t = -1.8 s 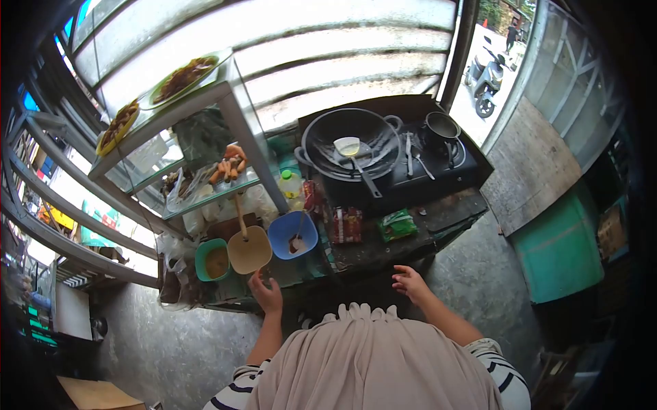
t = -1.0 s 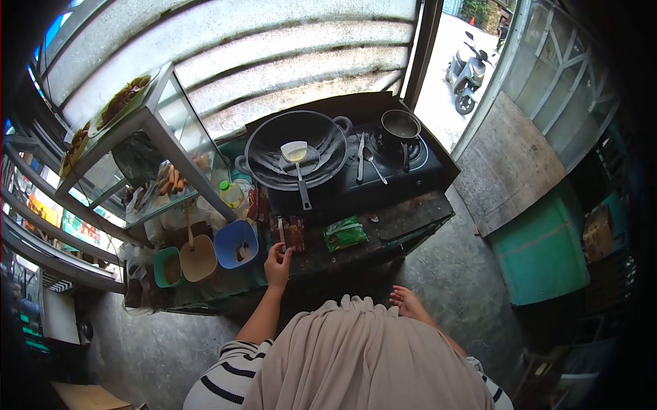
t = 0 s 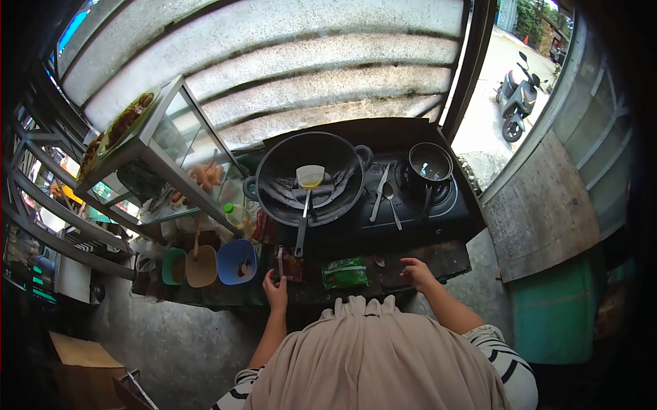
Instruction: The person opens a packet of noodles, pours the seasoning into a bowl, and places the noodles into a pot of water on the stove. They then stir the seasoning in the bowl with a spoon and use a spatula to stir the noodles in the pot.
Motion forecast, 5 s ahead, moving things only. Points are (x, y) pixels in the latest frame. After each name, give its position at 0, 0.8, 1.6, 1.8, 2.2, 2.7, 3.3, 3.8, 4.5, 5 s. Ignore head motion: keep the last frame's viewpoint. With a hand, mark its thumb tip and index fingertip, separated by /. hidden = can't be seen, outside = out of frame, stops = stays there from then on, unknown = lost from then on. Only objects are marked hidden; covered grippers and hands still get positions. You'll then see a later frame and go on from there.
red instant noodle packet: (288, 264) (288, 264) (288, 260) (288, 258) (276, 268) (224, 251) (239, 265) (253, 259) (244, 278) (253, 274)
yellow noodle block: hidden hidden hidden hidden hidden hidden (236, 267) (242, 263) (235, 284) (245, 280)
left hand: (283, 277)/(272, 269) (305, 283)/(297, 280) (304, 270)/(271, 260) (306, 267)/(273, 256) (290, 272)/(259, 270) (231, 266)/(200, 253) (218, 257)/(228, 252) (222, 252)/(235, 251) (216, 272)/(226, 269) (224, 265)/(234, 264)
right hand: (404, 272)/(402, 260) (454, 196)/(452, 197) (445, 206)/(449, 213) (446, 208)/(449, 217) (398, 247)/(406, 253) (242, 278)/(237, 253) (256, 274)/(252, 268) (281, 275)/(277, 261) (245, 283)/(252, 285) (260, 284)/(265, 282)

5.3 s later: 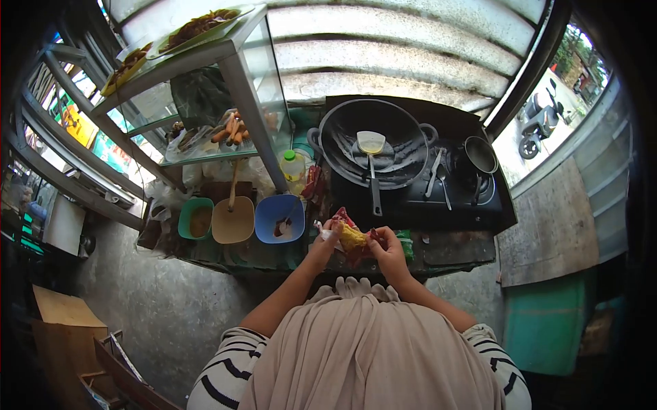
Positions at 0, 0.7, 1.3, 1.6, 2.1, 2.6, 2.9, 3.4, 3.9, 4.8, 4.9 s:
red instant noodle packet: (349, 236) (342, 229) (344, 223) stops
metal spatula with black handle: (372, 168) (372, 168) (372, 168) (372, 168) (372, 168) (380, 169) (392, 178) (401, 171) (398, 167) (411, 170) (412, 170)
left hand: (341, 226)/(343, 224) (343, 236)/(335, 223) (341, 231)/(324, 216) (332, 231)/(322, 221) (353, 211)/(363, 217) (382, 202)/(391, 210) (397, 207)/(408, 218) (396, 196)/(412, 208) (401, 203)/(408, 204) (398, 201)/(409, 216) (399, 202)/(406, 220)
right hand: (370, 239)/(371, 237) (393, 268)/(393, 260) (418, 263)/(414, 266) (416, 260)/(413, 262) (442, 248)/(439, 243) (463, 238)/(458, 236) (458, 236)/(454, 235) (457, 237)/(451, 235) (463, 235)/(458, 233) (467, 229)/(462, 229) (468, 229)/(462, 230)

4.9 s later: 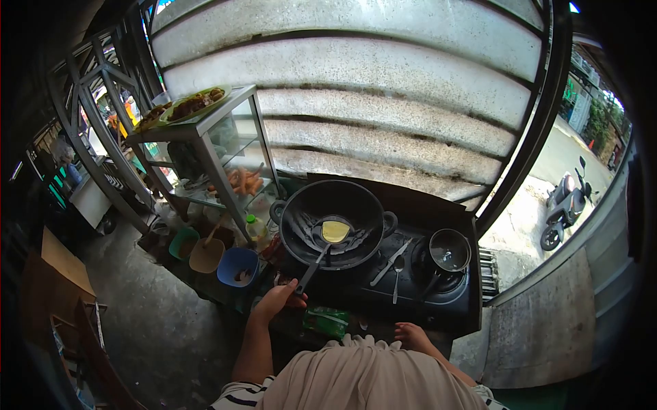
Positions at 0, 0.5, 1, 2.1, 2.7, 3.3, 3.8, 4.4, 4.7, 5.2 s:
left hand: (294, 280)/(304, 297) (282, 291)/(286, 294) (310, 301)/(312, 287) (279, 317)/(292, 311) (262, 342)/(275, 339) (290, 332)/(298, 330) (354, 315)/(358, 311) (324, 302)/(329, 298) (329, 300)/(331, 297) (301, 300)/(271, 289)
right hand: (402, 326)/(397, 326) (388, 324)/(388, 328) (398, 328)/(395, 333) (394, 357)/(398, 354) (352, 369)/(364, 362) (372, 332)/(372, 326) (445, 245)/(457, 228) (444, 237)/(455, 223) (448, 238)/(458, 225) (466, 255)/(461, 256)

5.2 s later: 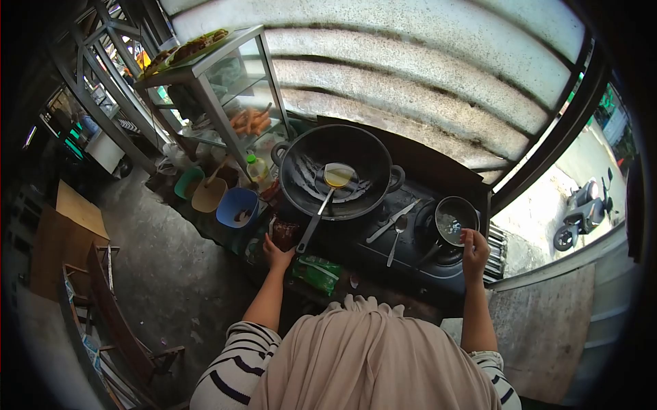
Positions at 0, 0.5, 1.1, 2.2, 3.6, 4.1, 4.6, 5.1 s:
red instant noodle packet: (284, 233) (287, 235) (268, 220) (372, 230) (399, 259) (425, 260) (445, 244) (447, 239)
yellow noodle block: hidden hidden (264, 214) (372, 228) hidden hidden hidden hidden
left hand: (294, 247)/(264, 233) (294, 249)/(264, 224) (284, 235)/(250, 216) (376, 253)/(368, 221) (389, 244)/(395, 248) (424, 241)/(425, 244) (449, 235)/(445, 224) (446, 216)/(447, 223)
right hand: (470, 233)/(465, 232) (483, 241)/(475, 241) (465, 228)/(456, 229) (400, 257)/(406, 262) (414, 259)/(414, 244) (429, 258)/(429, 235) (456, 236)/(456, 226) (457, 229)/(456, 219)

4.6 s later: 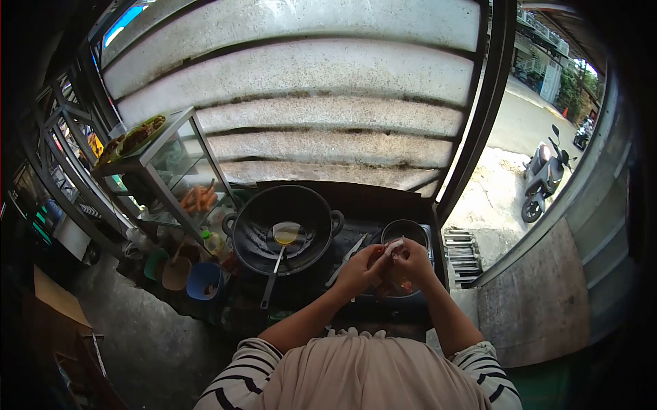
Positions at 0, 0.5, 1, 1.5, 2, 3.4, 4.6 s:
red instant noodle packet: (390, 265) (394, 261) (399, 253) (401, 239) (400, 230) (366, 231) (321, 264)
yellow noodle block: hidden hidden hidden hidden hidden (422, 228) (395, 251)
left hand: (386, 258)/(382, 249) (384, 241)/(389, 247) (396, 255)/(391, 247) (387, 259)/(389, 255) (386, 245)/(387, 244) (369, 252)/(372, 241) (321, 271)/(333, 260)
right hand: (395, 256)/(393, 248) (396, 250)/(393, 241) (394, 249)/(393, 239) (400, 230)/(401, 222) (411, 211)/(409, 207) (434, 215)/(435, 217) (362, 260)/(357, 252)

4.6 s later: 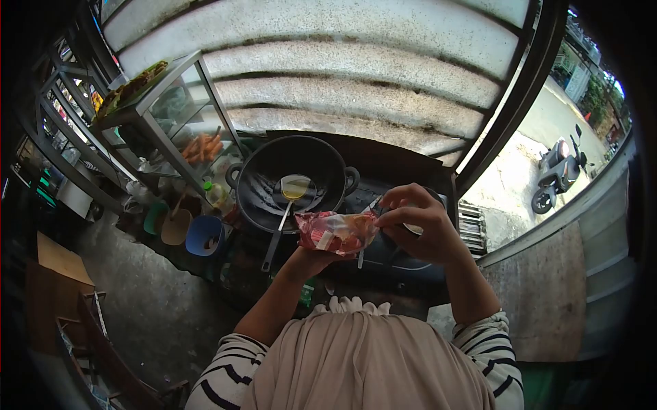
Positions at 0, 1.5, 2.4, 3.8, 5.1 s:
red instant noodle packet: (336, 232) (172, 239) (193, 232) (181, 227) (234, 259)
left hand: (333, 239)/(347, 225) (166, 269)/(175, 264) (134, 283)/(140, 279) (135, 290)/(140, 286) (237, 275)/(230, 260)
right hand: (386, 234)/(382, 224) (183, 225)/(185, 220) (185, 224)/(187, 215) (185, 228)/(187, 223) (309, 324)/(309, 323)

